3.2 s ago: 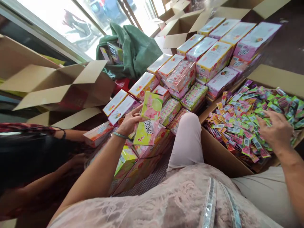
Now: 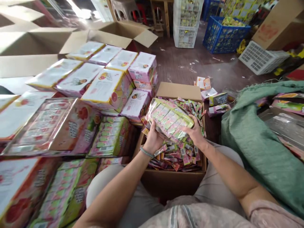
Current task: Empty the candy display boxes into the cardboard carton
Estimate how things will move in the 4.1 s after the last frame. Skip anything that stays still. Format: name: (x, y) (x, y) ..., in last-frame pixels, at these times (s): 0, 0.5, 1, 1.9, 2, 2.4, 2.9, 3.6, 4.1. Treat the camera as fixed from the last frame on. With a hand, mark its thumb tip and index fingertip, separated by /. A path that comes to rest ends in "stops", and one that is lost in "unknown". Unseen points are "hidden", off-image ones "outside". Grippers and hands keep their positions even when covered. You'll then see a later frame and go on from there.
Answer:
green and pink candy display box: (170, 119) (177, 119) (179, 117) hidden hidden hidden hidden hidden hidden
left hand: (151, 119)/(160, 117) (141, 110)/(157, 108) (136, 109)/(153, 105) (171, 158)/(175, 145) (174, 163)/(174, 148) (181, 162)/(174, 150) (166, 131)/(159, 127) (171, 127)/(164, 120) (168, 137)/(163, 130)
right hand: (180, 127)/(187, 115) (198, 119)/(195, 99) unknown

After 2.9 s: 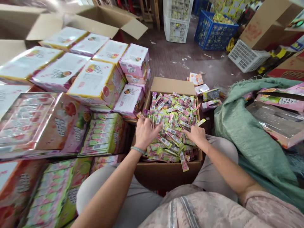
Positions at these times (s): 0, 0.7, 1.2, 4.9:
pink and yellow candy display box: hidden hidden outside (178, 119)
left hand: (164, 125)/(155, 122) (167, 122)/(159, 115) (166, 130)/(161, 124) unknown
right hand: (178, 128)/(185, 125) (172, 124)/(176, 116) (176, 139)/(171, 127) (190, 116)/(192, 98)

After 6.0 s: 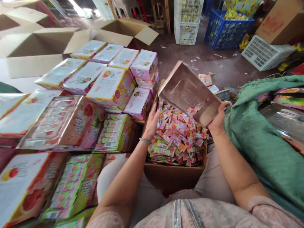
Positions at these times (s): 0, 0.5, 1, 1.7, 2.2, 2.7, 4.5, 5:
pink and yellow candy display box: (190, 94) (220, 83) hidden hidden hidden hidden hidden hidden
green and pink candy display box: (75, 220) (75, 220) (75, 220) (75, 220) (75, 220) (75, 220) (157, 205) (169, 134)
left hand: (160, 113)/(160, 104) (171, 136)/(172, 126) (170, 152)/(172, 141) (181, 153)/(177, 139) (183, 149)/(177, 131) (145, 146)/(140, 133) unknown
right hand: (225, 102)/(210, 95) (206, 98)/(208, 94) (172, 114)/(172, 108) (174, 113)/(173, 114) (180, 123)/(189, 118) (188, 121)/(193, 124) (161, 182)/(178, 163) unknown

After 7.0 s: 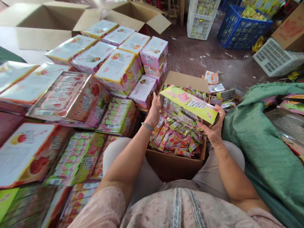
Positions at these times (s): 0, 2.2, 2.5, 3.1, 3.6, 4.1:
green and pink candy display box: (188, 109) (189, 92) (187, 90) (212, 74) (224, 94) (224, 94)
left hand: (154, 93)/(164, 95) (149, 93)/(163, 95) (181, 113)/(179, 106) (181, 127)/(189, 119) (173, 123)/(172, 117) (175, 128)/(171, 116)
right hand: (197, 122)/(215, 105) (220, 104)/(212, 93) (222, 103)/(207, 93) (234, 89)/(219, 85) (178, 120)/(180, 109) (184, 106)/(184, 99)

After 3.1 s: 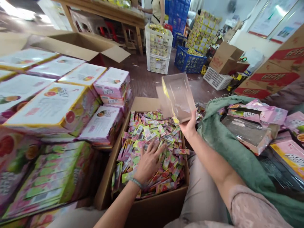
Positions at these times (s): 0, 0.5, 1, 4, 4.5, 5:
brown cardboard carton of candy packets: (148, 158) (148, 158) (148, 158) (157, 145) (168, 159) (170, 142)
green and pink candy display box: (177, 98) (191, 112) (191, 112) hidden hidden hidden
left hand: (160, 156)/(166, 144) (150, 155)/(147, 147) (153, 158)/(146, 145) unknown
right hand: (197, 109)/(185, 106) (155, 149)/(154, 135) (158, 129)/(158, 122) (187, 150)/(188, 153) (195, 163)/(192, 159) (172, 152)/(176, 138)

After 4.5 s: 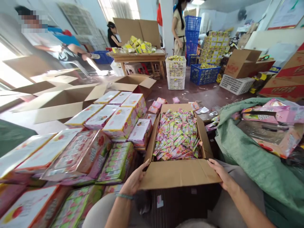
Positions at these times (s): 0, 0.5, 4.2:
brown cardboard carton of candy packets: (177, 142) (178, 133) (183, 140)
left hand: (150, 162)/(155, 163) (158, 149)/(154, 143) (142, 171)/(138, 172)
right hand: (209, 161)/(207, 159) (188, 151)/(192, 140) (179, 130)/(180, 124)

